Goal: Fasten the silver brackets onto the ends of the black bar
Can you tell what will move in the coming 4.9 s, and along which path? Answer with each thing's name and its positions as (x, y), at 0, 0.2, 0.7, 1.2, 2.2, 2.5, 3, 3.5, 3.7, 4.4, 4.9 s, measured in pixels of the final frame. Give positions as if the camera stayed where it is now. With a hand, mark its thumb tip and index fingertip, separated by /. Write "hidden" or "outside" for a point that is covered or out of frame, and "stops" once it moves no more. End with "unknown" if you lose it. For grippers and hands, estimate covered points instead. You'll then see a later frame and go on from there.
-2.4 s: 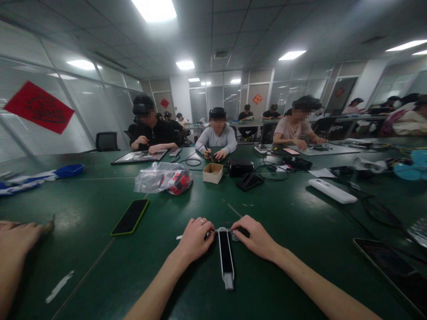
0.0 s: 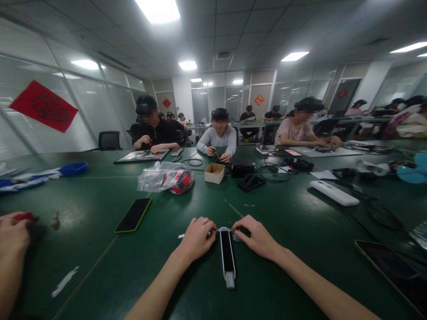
left hand: (214, 231)/(216, 233) (214, 231)/(216, 233) (214, 231)/(216, 233) (214, 231)/(216, 233) (214, 231)/(216, 233) (215, 231)/(216, 233) (215, 231)/(216, 232) (215, 231)/(216, 232) (215, 231)/(216, 232) (230, 235)/(230, 234) (229, 233)/(230, 234)
right hand: (236, 231)/(234, 232) (236, 230)/(234, 232) (236, 229)/(233, 232) (236, 227)/(234, 231) (243, 227)/(236, 232) (244, 228)/(236, 231) (255, 217)/(245, 216) (262, 234)/(259, 231) (261, 236)/(260, 236) (233, 235)/(231, 235) (231, 235)/(230, 236)

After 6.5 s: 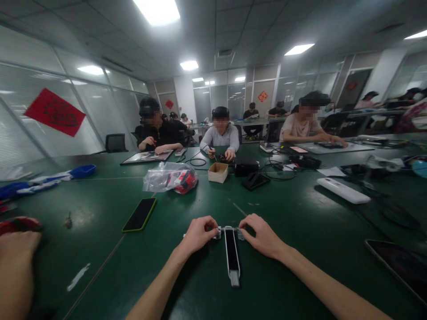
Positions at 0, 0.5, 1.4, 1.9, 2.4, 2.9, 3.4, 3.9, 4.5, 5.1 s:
right hand: (242, 228)/(240, 230) (242, 229)/(240, 230) (242, 229)/(240, 231) (241, 230)/(240, 231) (241, 229)/(240, 231) (242, 229)/(240, 231) (242, 229)/(240, 230) (251, 218)/(247, 218) (268, 214)/(265, 216) (267, 229)/(265, 228)

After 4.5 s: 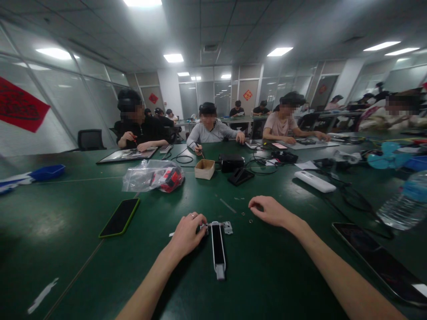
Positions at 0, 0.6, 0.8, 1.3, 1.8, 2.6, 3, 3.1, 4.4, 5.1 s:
right hand: (252, 209)/(250, 210) (252, 222)/(250, 222) (245, 222)/(244, 222) (230, 221)/(227, 219) (226, 227)/(226, 224) (227, 226)/(227, 225) (227, 224)/(227, 225) (228, 224)/(228, 225) (234, 220)/(233, 218) (246, 216)/(242, 215)

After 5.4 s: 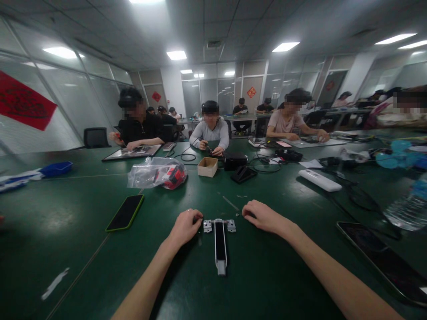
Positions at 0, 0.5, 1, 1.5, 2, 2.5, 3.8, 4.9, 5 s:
left hand: (200, 219)/(203, 219) (205, 220)/(207, 218) (208, 224)/(210, 224) stops
right hand: (245, 217)/(244, 218) (233, 221)/(229, 222) (231, 222)/(226, 223) (231, 221)/(226, 222) (230, 220)/(227, 222) (229, 220)/(226, 222) (229, 219)/(225, 221) (230, 222)/(225, 222) (230, 222)/(226, 221)

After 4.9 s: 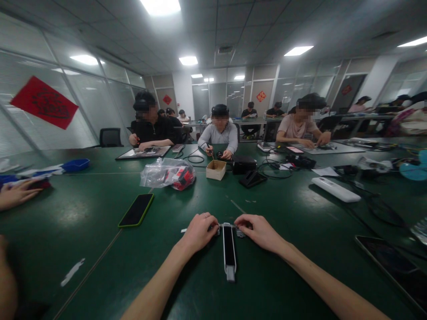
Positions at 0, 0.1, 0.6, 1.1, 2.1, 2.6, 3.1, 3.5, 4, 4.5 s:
right hand: (239, 227)/(234, 226) (239, 226)/(234, 225) (240, 223)/(240, 227) (242, 222)/(239, 221) (238, 225)/(234, 226) (236, 226)/(233, 227) (236, 226)/(232, 223) (243, 222)/(239, 219) (256, 216)/(252, 215) (255, 217)/(255, 220)

